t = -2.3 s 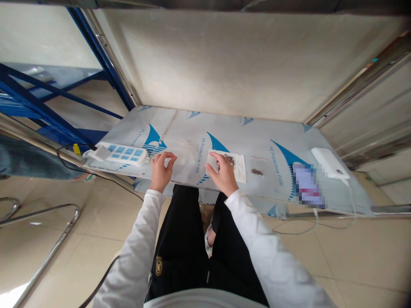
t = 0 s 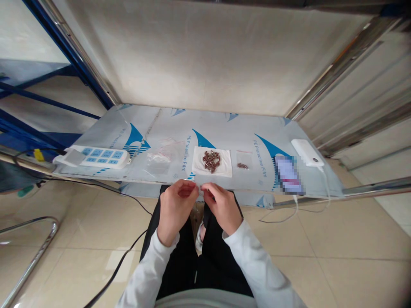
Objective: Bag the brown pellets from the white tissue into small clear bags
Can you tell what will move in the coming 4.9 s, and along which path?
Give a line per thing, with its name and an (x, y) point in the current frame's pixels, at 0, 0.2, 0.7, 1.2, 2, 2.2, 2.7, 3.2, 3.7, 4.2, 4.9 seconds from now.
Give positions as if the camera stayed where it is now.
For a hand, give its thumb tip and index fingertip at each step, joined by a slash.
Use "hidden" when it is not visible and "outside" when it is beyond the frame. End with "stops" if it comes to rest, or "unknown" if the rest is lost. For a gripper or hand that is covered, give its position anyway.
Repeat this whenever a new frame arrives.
small clear zip bag: (198, 190) (197, 190) (200, 186) (194, 196) (196, 191) (198, 188) (194, 189) (191, 184) (198, 183) stops
left hand: (197, 189)/(194, 188) (197, 191)/(195, 189) (208, 208)/(206, 199) (205, 199)/(197, 192) (213, 197)/(200, 186) (212, 192)/(204, 185) (207, 189)/(197, 184) (205, 184)/(196, 180) (210, 184)/(203, 177) (196, 174)/(196, 174) (194, 169)/(194, 172)
right hand: (206, 193)/(199, 189) (206, 191)/(195, 187) (208, 195)/(204, 193) (219, 168)/(218, 165) (214, 167)/(212, 164) (204, 189)/(200, 184) (215, 170)/(214, 164) (217, 165)/(213, 163) (198, 180)/(194, 178) (206, 176)/(207, 176) (205, 168)/(205, 168)

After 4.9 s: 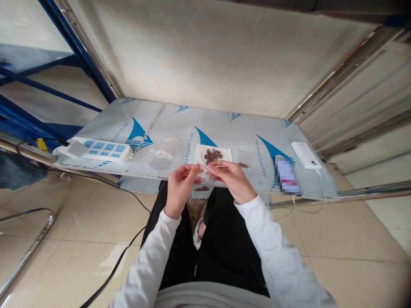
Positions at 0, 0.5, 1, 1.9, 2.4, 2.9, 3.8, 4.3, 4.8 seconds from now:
small clear zip bag: (202, 179) (197, 174) (202, 177) (211, 186) (210, 186) (241, 160) stops
small clear zip bag: hidden hidden hidden hidden hidden hidden (159, 156) (181, 174) (198, 185)
left hand: (199, 165)/(199, 169) (191, 162)/(192, 166) (199, 168)/(198, 171) (211, 181)/(210, 181) (206, 179)/(211, 186) (162, 160)/(161, 159) (158, 163)/(152, 156) (178, 168)/(176, 165) (200, 178)/(200, 177)
right hand: (210, 165)/(209, 165) (213, 167)/(212, 163) (207, 169)/(206, 169) (214, 180)/(215, 185) (215, 182)/(216, 184) (246, 151)/(248, 148) (212, 164)/(209, 159) (191, 170)/(191, 167) (201, 185)/(197, 178)

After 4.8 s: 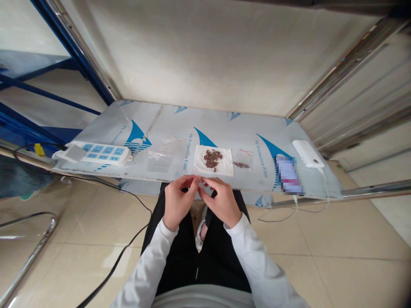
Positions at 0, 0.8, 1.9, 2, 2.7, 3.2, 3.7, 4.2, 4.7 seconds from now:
small clear zip bag: (197, 187) (203, 188) (203, 188) (203, 187) (209, 194) (199, 194) (197, 193) (198, 187) (205, 180)
left hand: (200, 180)/(200, 179) (206, 181)/(204, 182) (207, 193)/(206, 194) (207, 195)/(206, 194) (210, 199)/(213, 185) (207, 192)/(199, 186) (204, 193)/(198, 187) (205, 186)/(200, 180) (212, 179)/(208, 174)
right hand: (201, 188)/(196, 180) (206, 188)/(206, 178) (210, 189)/(201, 185) (211, 187)/(201, 184) (208, 198)/(205, 203) (219, 170)/(217, 163) (215, 163)/(213, 163) (219, 161)/(217, 161) (207, 179)/(204, 177)

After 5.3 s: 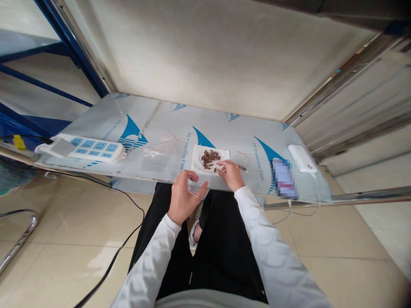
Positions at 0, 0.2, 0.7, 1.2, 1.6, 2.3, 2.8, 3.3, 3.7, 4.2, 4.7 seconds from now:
small clear zip bag: (194, 187) (191, 186) (192, 185) (201, 185) (203, 181) (201, 184) (197, 179) (196, 177) (200, 182) (203, 185) (205, 191)
left hand: (204, 183)/(196, 180) (201, 182)/(193, 180) (202, 182)/(194, 179) (208, 188)/(199, 179) (197, 177)/(196, 173) (196, 174)/(196, 176) (191, 175)/(189, 173) (188, 176)/(188, 175) (194, 181)/(194, 179) (198, 181)/(197, 180) (202, 183)/(200, 182)
right hand: (219, 170)/(215, 167) (215, 171)/(212, 172) (210, 165)/(209, 165) (197, 191)/(196, 184) (212, 179)/(207, 179) (205, 178)/(204, 174) (215, 166)/(213, 162) (211, 167)/(210, 167) (213, 174)/(207, 173) (210, 186)/(212, 178) (208, 182)/(208, 181)

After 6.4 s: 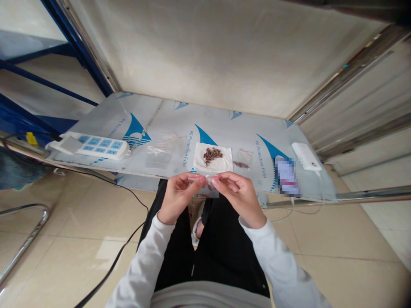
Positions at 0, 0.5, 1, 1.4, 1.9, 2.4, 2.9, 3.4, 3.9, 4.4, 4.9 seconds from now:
small clear zip bag: (207, 186) (209, 185) (209, 184) (208, 182) (209, 182) (211, 182) (214, 183) (215, 184) (243, 160) stops
left hand: (206, 179)/(206, 180) (207, 180)/(207, 180) (202, 176)/(206, 184) (204, 176)/(205, 179) (209, 176)/(210, 179) (212, 176)/(213, 177) (217, 177)/(216, 177) (209, 177)/(214, 181) (151, 160)/(140, 154) (150, 159)/(145, 159) (148, 149)/(147, 146)
right hand: (214, 183)/(212, 181) (215, 182)/(213, 184) (222, 179)/(217, 182) (218, 179)/(216, 178) (219, 178)/(217, 175) (220, 179)/(218, 178) (222, 179)/(220, 181) (225, 174)/(225, 178) (250, 149)/(258, 146) (225, 163)/(227, 155) (198, 168)/(201, 158)

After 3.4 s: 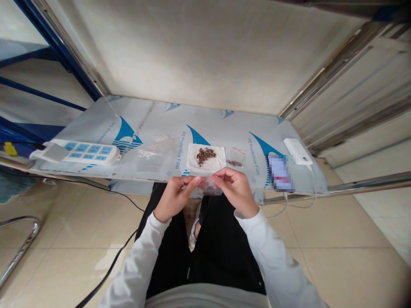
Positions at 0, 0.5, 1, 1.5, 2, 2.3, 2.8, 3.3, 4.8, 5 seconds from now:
small clear zip bag: (208, 185) (236, 159) stops
small clear zip bag: hidden hidden (146, 165) (141, 162) (192, 187) (195, 192) (198, 189) (196, 191) (186, 190) (186, 185)
left hand: (200, 179)/(205, 182) (142, 163)/(131, 158) (142, 162)/(136, 163) (137, 152)/(136, 150) (190, 184)/(189, 184) (198, 189)/(197, 190) (196, 191)/(192, 198) (199, 195)/(198, 196) (196, 191)/(191, 189) (196, 185)/(191, 183)
right hand: (215, 174)/(216, 179) (243, 147)/(251, 144) (218, 163)/(219, 154) (189, 169)/(193, 159) (196, 185)/(190, 181) (196, 195)/(192, 188) (206, 190)/(200, 187) (206, 190)/(195, 185) (207, 156)/(203, 156) (207, 155)/(204, 156)

